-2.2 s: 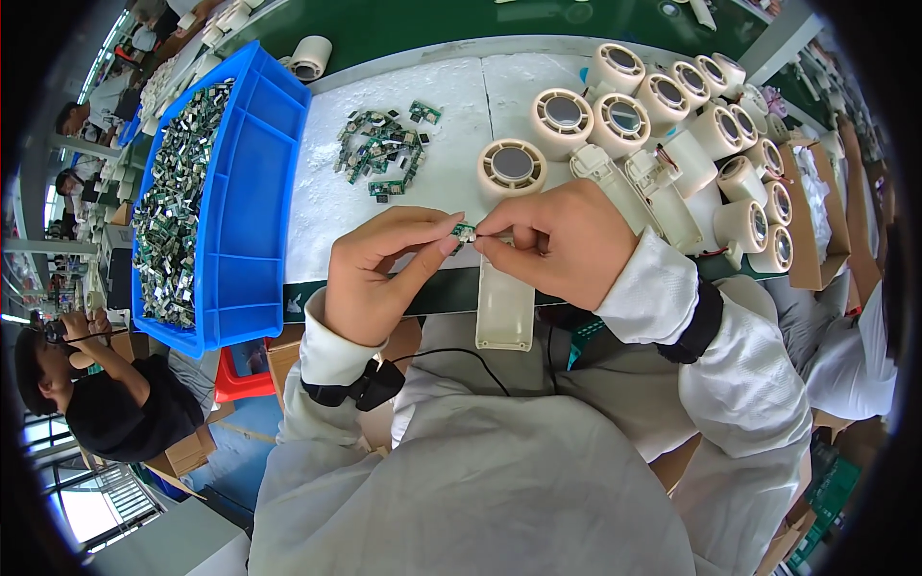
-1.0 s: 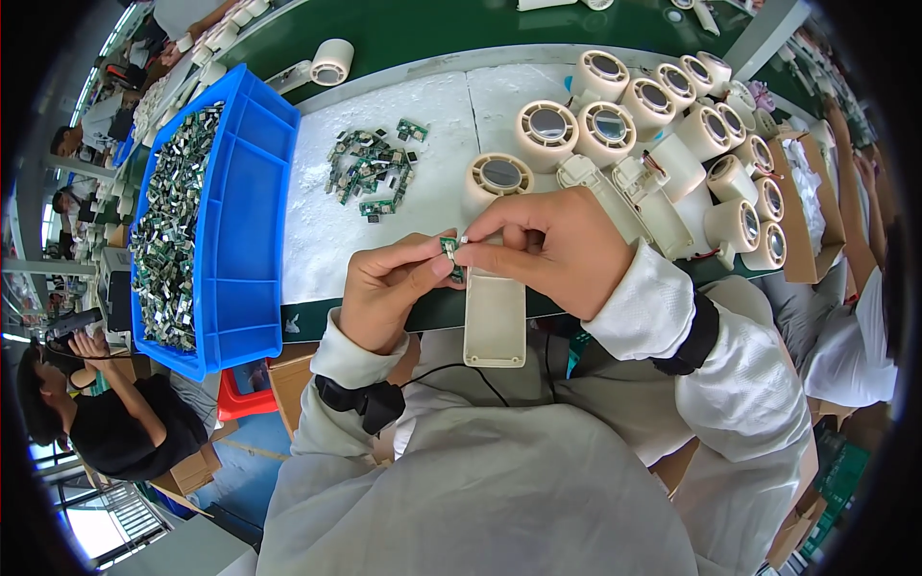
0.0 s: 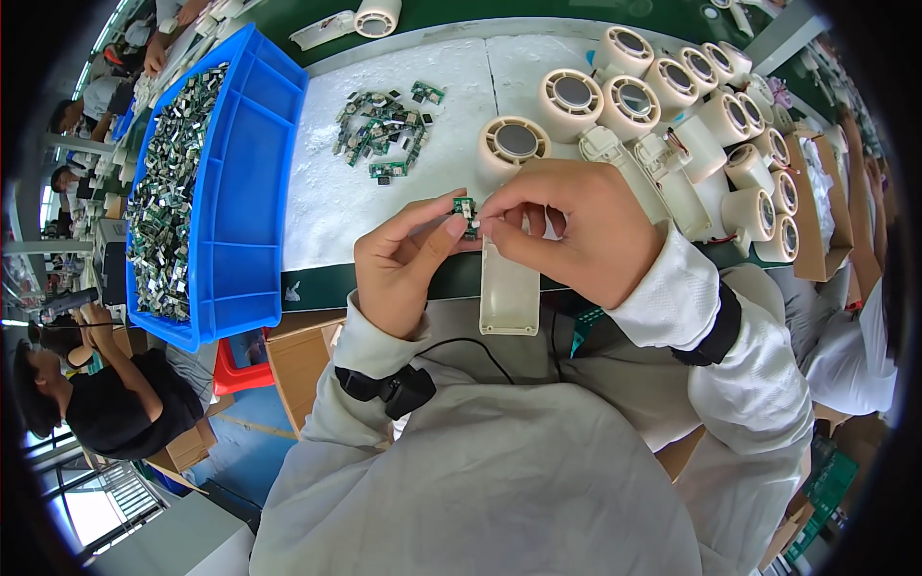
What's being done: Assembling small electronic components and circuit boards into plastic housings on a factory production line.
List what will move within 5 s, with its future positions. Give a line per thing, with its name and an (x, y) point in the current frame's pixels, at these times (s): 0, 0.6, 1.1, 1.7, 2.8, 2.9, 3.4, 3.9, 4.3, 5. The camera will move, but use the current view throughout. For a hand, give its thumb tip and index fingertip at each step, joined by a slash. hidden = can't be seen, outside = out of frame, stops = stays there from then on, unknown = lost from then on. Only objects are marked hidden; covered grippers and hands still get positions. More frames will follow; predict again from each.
cream handheld fan housing: (511, 238) (511, 238) (511, 238) (503, 220) outside outside outside stops
small green circuit board: (465, 215) (474, 222) (479, 219) (486, 192) hidden hidden hidden hidden hidden hidden
cream handheld fan housing: (353, 23) (353, 23) (353, 23) (353, 23) (353, 23) (353, 23) outside (499, 189) (501, 197) (519, 229)
left hand: (454, 232)/(458, 197) (461, 238)/(464, 201) (465, 244)/(469, 207) (463, 212)/(466, 164) outside outside outside (451, 214)/(439, 224) (471, 233)/(444, 234) (442, 230)/(444, 224)
right hand: (500, 236)/(497, 219) (506, 229)/(517, 210) (499, 233)/(512, 225) (495, 190)/(502, 183) (491, 308)/(474, 284) (532, 331)/(529, 318) (558, 318)/(559, 307) (522, 237)/(515, 208) (493, 225)/(476, 204) (489, 219)/(489, 210)

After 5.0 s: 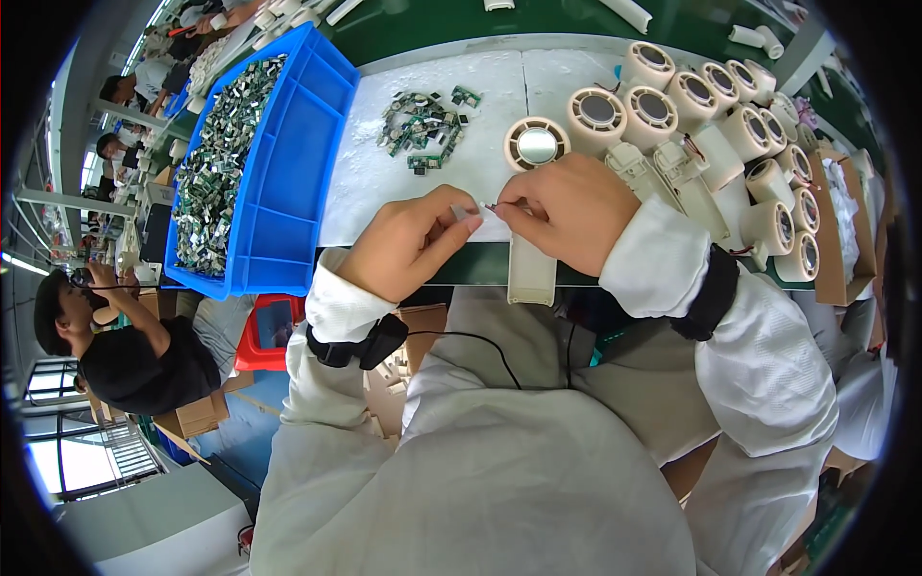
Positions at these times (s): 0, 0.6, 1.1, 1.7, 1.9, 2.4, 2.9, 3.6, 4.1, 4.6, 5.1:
small green circuit board: (425, 164) (426, 160) (470, 199) (485, 207) (486, 206) (495, 204) (486, 193) (494, 205) (497, 208) (498, 201) (473, 202)
left hand: (469, 220)/(472, 216) (428, 172)/(428, 157) (455, 196)/(466, 180) (476, 209)/(485, 184) (474, 211)/(485, 186) (486, 220)/(489, 186) (476, 200)/(480, 169) (480, 212)/(487, 183) (489, 218)/(490, 185) (490, 222)/(489, 191) (488, 236)/(467, 169)
right hand: (513, 214)/(515, 206) (515, 218)/(519, 206) (516, 211)/(518, 201) (514, 209)/(517, 195) (515, 207)/(521, 197) (517, 215)/(527, 209) (520, 201)/(524, 191) (525, 213)/(534, 201) (524, 206)/(533, 193) (517, 212)/(527, 205) (490, 207)/(504, 198)

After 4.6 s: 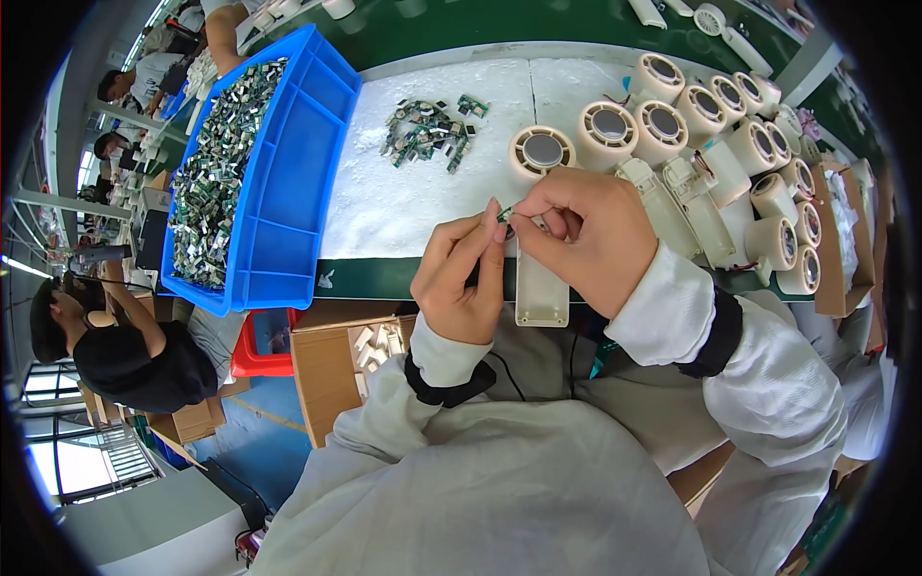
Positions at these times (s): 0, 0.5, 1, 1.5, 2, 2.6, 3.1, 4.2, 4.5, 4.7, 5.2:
cream handheld fan housing: (542, 228) (535, 223) (683, 4) outside outside outside outside outside outside outside hidden
small green circuit board: (506, 216) (483, 217) hidden hidden hidden hidden hidden hidden hidden hidden hidden
cream handheld fan housing: hidden outside outside outside outside (544, 18) (517, 172) (532, 202) (533, 206) stops
small green circuit board: hidden hidden hidden hidden hidden hidden hidden (472, 164) (472, 164) (468, 168) (484, 204)
left hand: (497, 237)/(497, 206) (496, 252)/(474, 183) outside outside outside (459, 32)/(478, 7) (505, 244)/(511, 203) (484, 217)/(469, 218) (465, 212)/(464, 199) (471, 172)/(466, 152) (468, 205)/(478, 182)
right hand: (526, 229)/(536, 222) (498, 223)/(513, 213) (551, 170)/(584, 116) (548, 276)/(560, 254) (566, 228)/(578, 210) (571, 236)/(580, 225) (561, 243)/(566, 232) (522, 207)/(516, 197) stops

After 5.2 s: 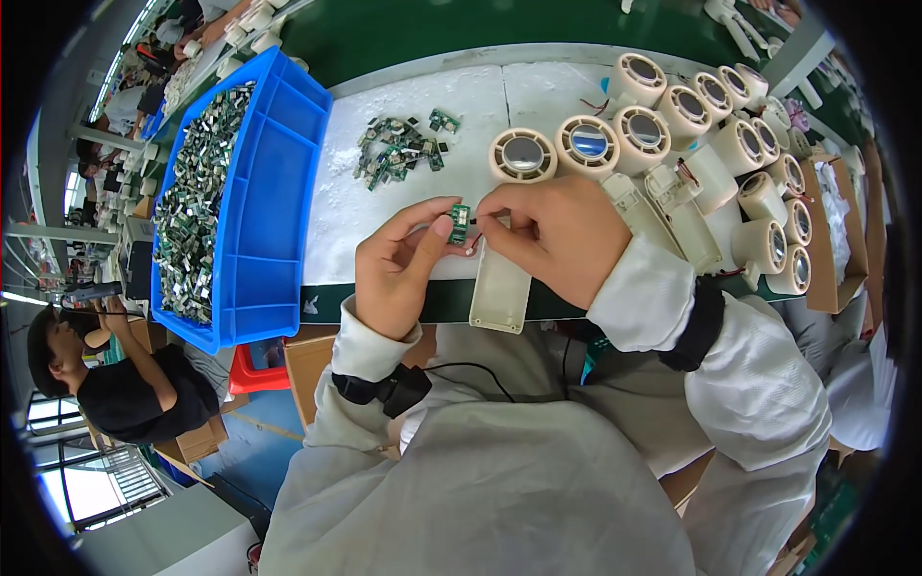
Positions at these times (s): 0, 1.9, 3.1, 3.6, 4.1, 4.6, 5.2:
cream handheld fan housing: (510, 230) (515, 239) (515, 239) (515, 239) (493, 231) (456, 6) outside
small green circuit board: (460, 225) (471, 231) (472, 230) (477, 230) (454, 223) (426, 3) hidden
left hand: (443, 227)/(452, 201) (466, 248)/(470, 213) (461, 239)/(464, 208) (469, 251)/(467, 216) (473, 257)/(452, 190) (436, 15)/outside outside
right hand: (493, 228)/(491, 218) (501, 263)/(490, 245) (506, 234)/(505, 218) (493, 245)/(499, 233) (483, 231)/(481, 212) (404, 361)/(362, 286) (596, 133)/(601, 62)

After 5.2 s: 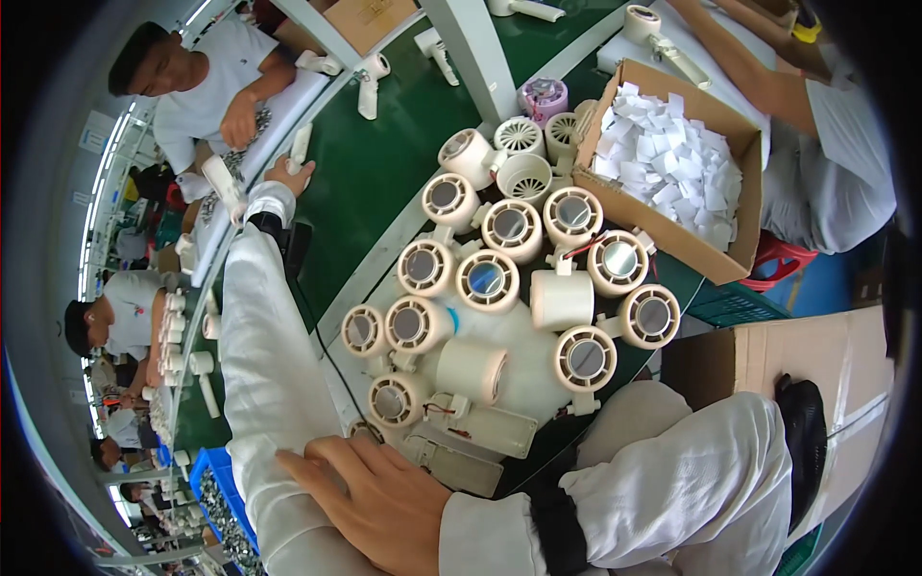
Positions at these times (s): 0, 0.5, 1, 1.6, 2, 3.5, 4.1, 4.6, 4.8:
cream handheld fan housing: (264, 320) (273, 299) (273, 299) (273, 299) (273, 299) hidden hidden hidden hidden
cream handheld fan housing: (298, 153) (242, 149) (333, 562) (373, 495) (366, 494) (385, 485) (391, 505) stops
small green circuit board: hidden hidden hidden hidden (289, 450) (367, 496) (382, 511) (381, 506) (380, 501)
left hand: (305, 167)/(280, 157) (236, 188)/(225, 152) (308, 534)/(290, 502) (326, 434)/(320, 413) (299, 467)/(291, 442) (372, 502)/(355, 481) (389, 515)/(378, 502) (388, 511)/(377, 494) (383, 510)/(371, 492)
right hand: (326, 512)/(293, 475) (329, 477)/(285, 436) (307, 541)/(308, 479) (401, 502)/(363, 471) (390, 495)/(352, 480) (377, 495)/(376, 487) (390, 513)/(386, 502) (388, 511)/(384, 503) (400, 516)/(382, 514)

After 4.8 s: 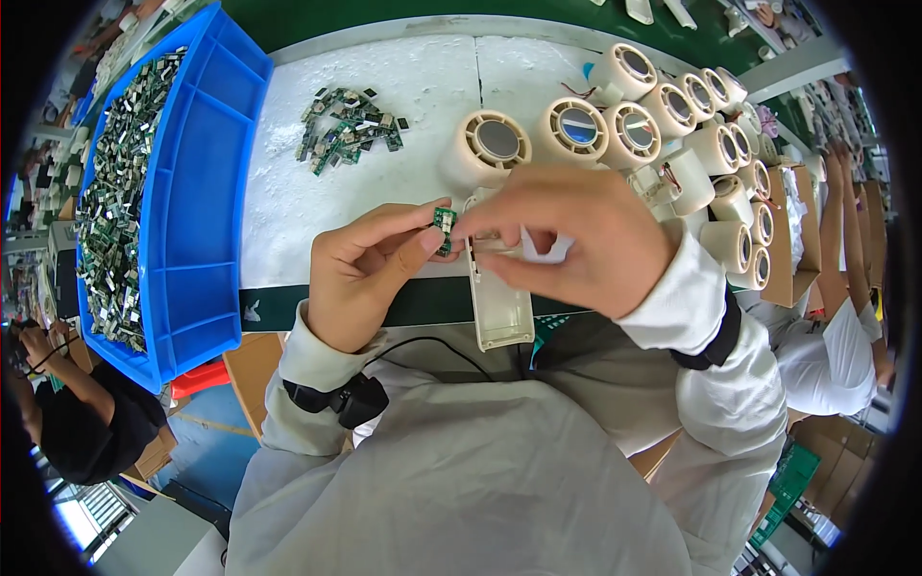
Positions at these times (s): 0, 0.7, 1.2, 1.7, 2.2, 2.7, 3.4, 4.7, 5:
cream handheld fan housing: (497, 233) (497, 233) (497, 233) (497, 233) (481, 221) (487, 224) (469, 225) hidden hidden
small green circuit board: (444, 229) (445, 216) (446, 216) (444, 216) (430, 214) (437, 219) (424, 210) hidden hidden
cream handheld fan housing: outside outside outside outside outside outside outside outside (697, 23)
left hand: (430, 246)/(444, 207) (434, 237)/(437, 197) (436, 234)/(439, 197) (432, 234)/(435, 197) (423, 232)/(421, 195) (425, 233)/(424, 200) (414, 239)/(407, 201) outside outside
right hand: (491, 262)/(474, 243) (479, 245)/(473, 228) (489, 215)/(493, 200) (484, 215)/(490, 201) (475, 216)/(481, 202) (478, 218)/(480, 207) (442, 222)/(458, 215) (847, 419)/(871, 290) (843, 198)/(824, 127)

